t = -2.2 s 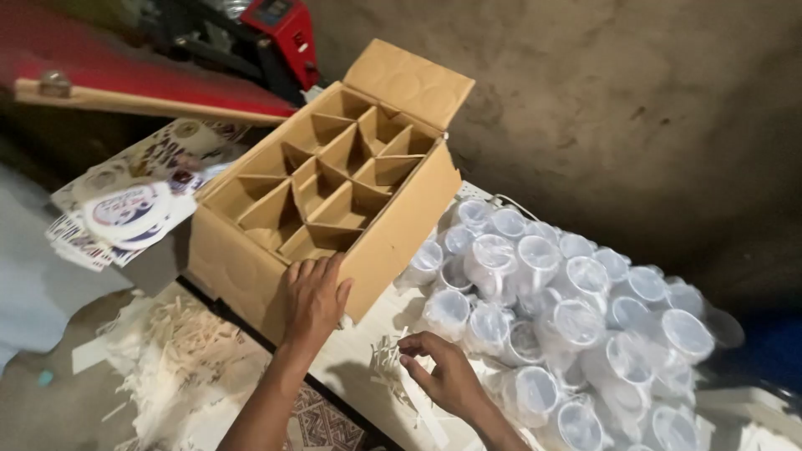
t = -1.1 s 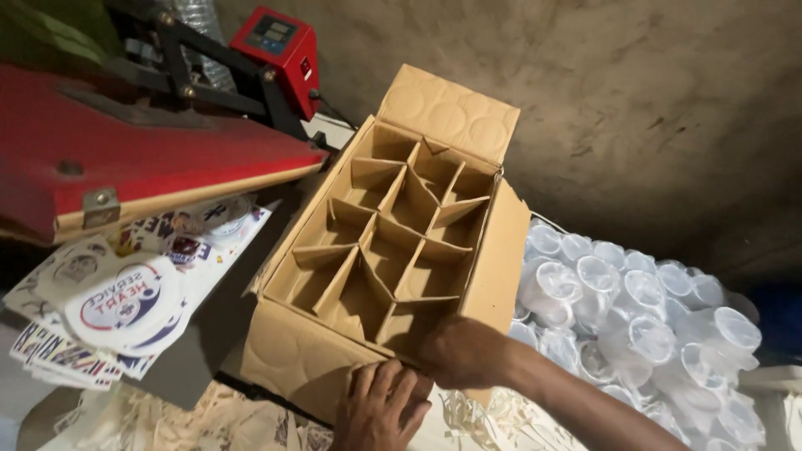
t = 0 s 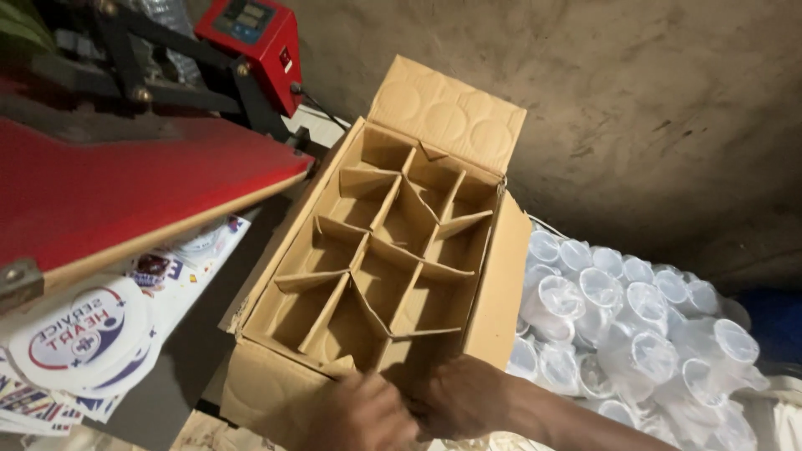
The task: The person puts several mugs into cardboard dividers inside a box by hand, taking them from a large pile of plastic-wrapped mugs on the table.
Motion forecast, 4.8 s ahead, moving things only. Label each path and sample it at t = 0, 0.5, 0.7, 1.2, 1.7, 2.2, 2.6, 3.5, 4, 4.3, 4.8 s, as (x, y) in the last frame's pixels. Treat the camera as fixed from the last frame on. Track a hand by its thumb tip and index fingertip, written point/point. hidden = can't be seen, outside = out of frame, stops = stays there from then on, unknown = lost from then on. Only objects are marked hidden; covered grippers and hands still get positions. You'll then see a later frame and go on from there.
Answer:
cardboard divider tray: (382, 257) (390, 257) (394, 257) (394, 259) (407, 237) (703, 301) outside outside outside stops
cardboard divider tray: hidden hidden hidden hidden hidden hidden (413, 280) (413, 280) (413, 280) (413, 280) (380, 283)
left hand: (405, 420)/(390, 391) (320, 170)/(331, 168) (314, 176)/(331, 172) (312, 199)/(322, 183) (312, 210)/(321, 194) (432, 268)/(443, 253) (481, 290)/(491, 274) (398, 328)/(406, 302) (381, 328)/(377, 300) (382, 337)/(375, 316) (407, 443)/(402, 430)

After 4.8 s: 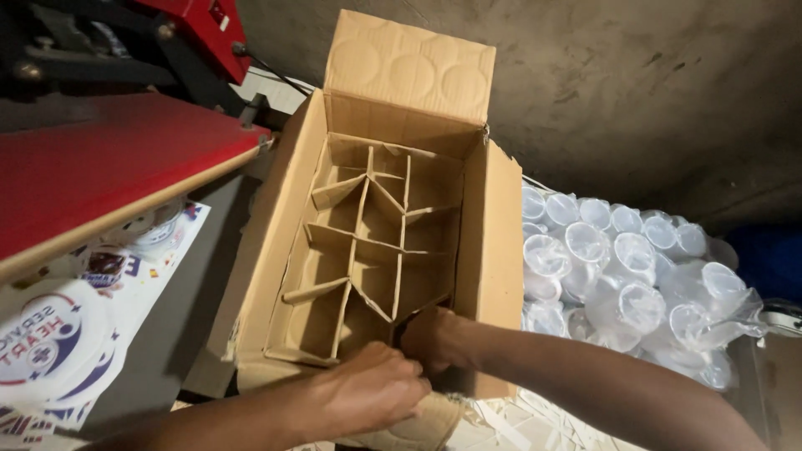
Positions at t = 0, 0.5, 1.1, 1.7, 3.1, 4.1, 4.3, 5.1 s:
cardboard divider tray: (370, 251) (372, 258) (374, 266) (366, 264) outside outside outside outside
plastic-wrapped white mug: (687, 330) (687, 330) (687, 330) (687, 330) (687, 330) (687, 330) (687, 330) (701, 352)
right hand: (432, 365)/(427, 357) (433, 390)/(427, 382) (412, 381)/(424, 373) (418, 367)/(441, 368) outside outside outside (710, 349)/(731, 335)

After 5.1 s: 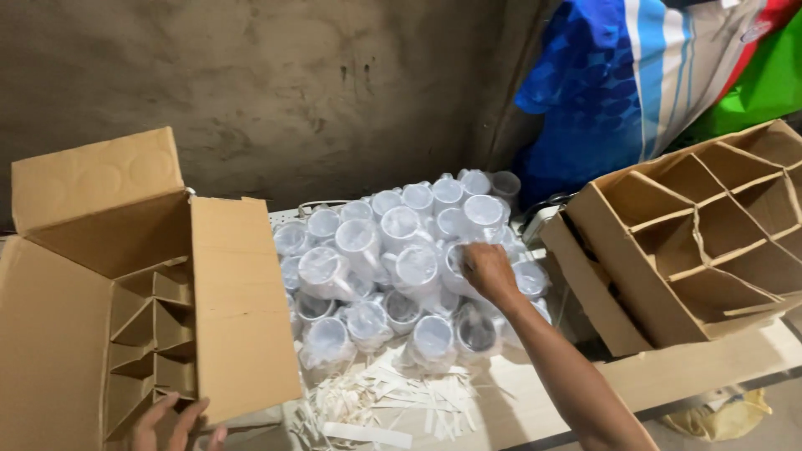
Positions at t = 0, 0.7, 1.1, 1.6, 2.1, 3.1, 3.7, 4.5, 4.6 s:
plastic-wrapped white mug: (461, 267) (480, 252) (497, 222) (180, 247) (86, 263) (153, 290) (158, 281) stops
left hand: (221, 421)/(199, 403) (252, 414)/(247, 357) (272, 405)/(269, 354) (107, 254)/(123, 225) (47, 252)/(81, 252) (71, 291)/(49, 260) (65, 291)/(45, 261) stops
right hand: (461, 262)/(468, 243) (470, 279)/(475, 233) (435, 244)/(455, 215) (219, 207)/(226, 209) (104, 290)/(54, 241) (170, 290)/(147, 273) (185, 341)/(187, 326) (193, 314)/(198, 307) (186, 311)/(193, 305)

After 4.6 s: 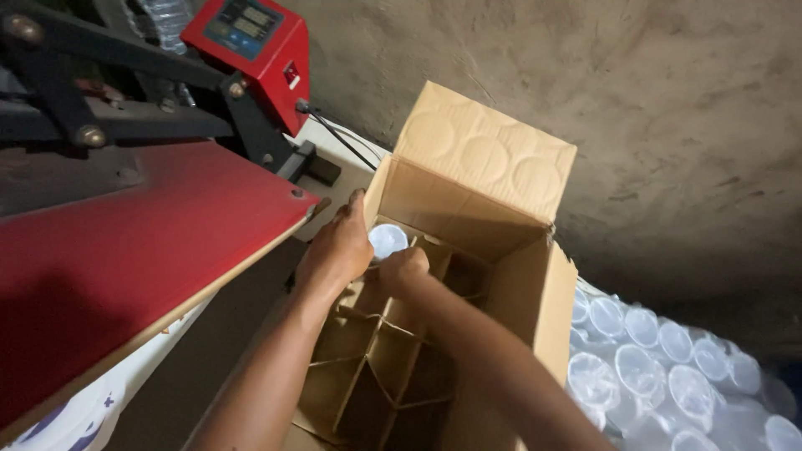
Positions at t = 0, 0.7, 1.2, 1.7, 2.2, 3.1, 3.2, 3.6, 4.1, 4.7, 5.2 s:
plastic-wrapped white mug: (690, 395) (690, 395) (688, 401) (701, 394) (761, 373) (434, 248) (431, 248) (430, 248) (427, 251) (429, 256) (417, 260)
left hand: (358, 232)/(355, 192) (369, 224)/(373, 194) (463, 285)/(464, 252) (528, 345)/(534, 306) (565, 357)/(566, 306) (368, 225)/(369, 214) (369, 227)/(370, 214) (373, 223)/(373, 201) (371, 231)/(370, 204) (371, 238)/(371, 207) (365, 224)/(378, 206)
right hand: (389, 282)/(394, 278) (800, 426)/(790, 411) (668, 410)/(700, 367) (674, 409)/(709, 367) (738, 386)/outside (418, 252)/(450, 200) (419, 253)/(449, 203) (416, 255)/(443, 213) (415, 250)/(439, 223) (421, 250)/(419, 245) (624, 300)/(622, 287)

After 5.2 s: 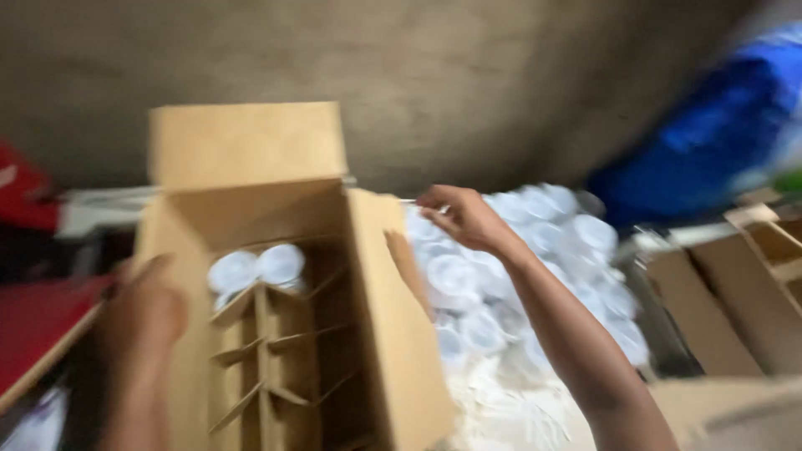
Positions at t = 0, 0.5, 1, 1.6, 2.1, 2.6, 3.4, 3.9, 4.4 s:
plastic-wrapped white mug: (590, 238) (590, 248) (613, 219) (287, 275) (300, 270) (313, 274) (313, 280) stops
left hand: (169, 287)/(171, 263) (142, 322)/(141, 294) (155, 318)/(156, 283) (163, 304)/(157, 284) (158, 301)/(153, 291) (159, 307)/(151, 291) (156, 318)/(152, 281) unknown
right hand: (424, 211)/(420, 202) (576, 264)/(597, 223) (602, 228)/(650, 201) (279, 276)/(284, 211) (283, 264)/(316, 221) (299, 264)/(321, 238) (315, 291)/(328, 275) (540, 324)/(555, 275) (533, 329)/(539, 284)

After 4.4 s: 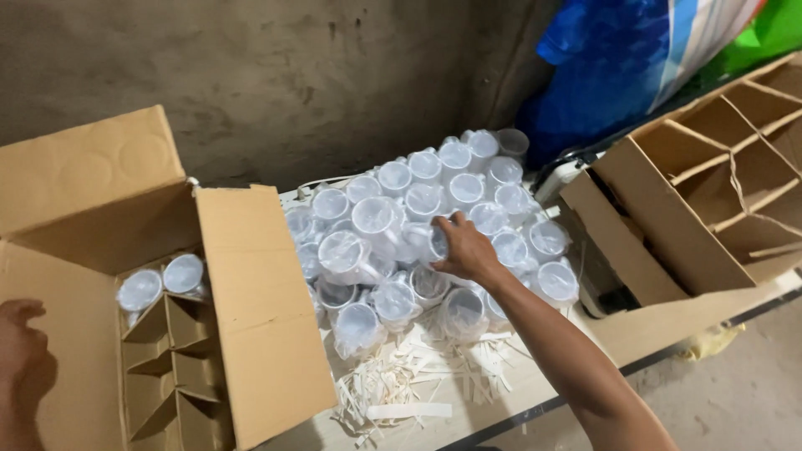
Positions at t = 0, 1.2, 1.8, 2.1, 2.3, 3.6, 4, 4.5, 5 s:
plastic-wrapped white mug: (436, 243) (128, 332) (156, 335) (157, 334) (160, 357) (140, 363) stops
plastic-wrapped white mug: (377, 222) (377, 222) (377, 222) (377, 222) (377, 222) (377, 222) (380, 232) (391, 245) (200, 260)
left hand: (21, 342)/(21, 311) (17, 332)/(10, 319) (22, 333)/(2, 321) (18, 335)/(0, 319) (12, 335)/outside (203, 284)/(204, 273) (354, 286)/(347, 248) (394, 294)/(384, 240) (207, 315)/(139, 285)
right hand: (433, 270)/(432, 223) (70, 311)/(138, 270) (111, 313)/(160, 316) (121, 325)/(171, 308) (131, 327)/(182, 297) (398, 256)/(402, 211) (382, 257)/(370, 209) (402, 288)/(378, 202) (240, 240)/(235, 236)

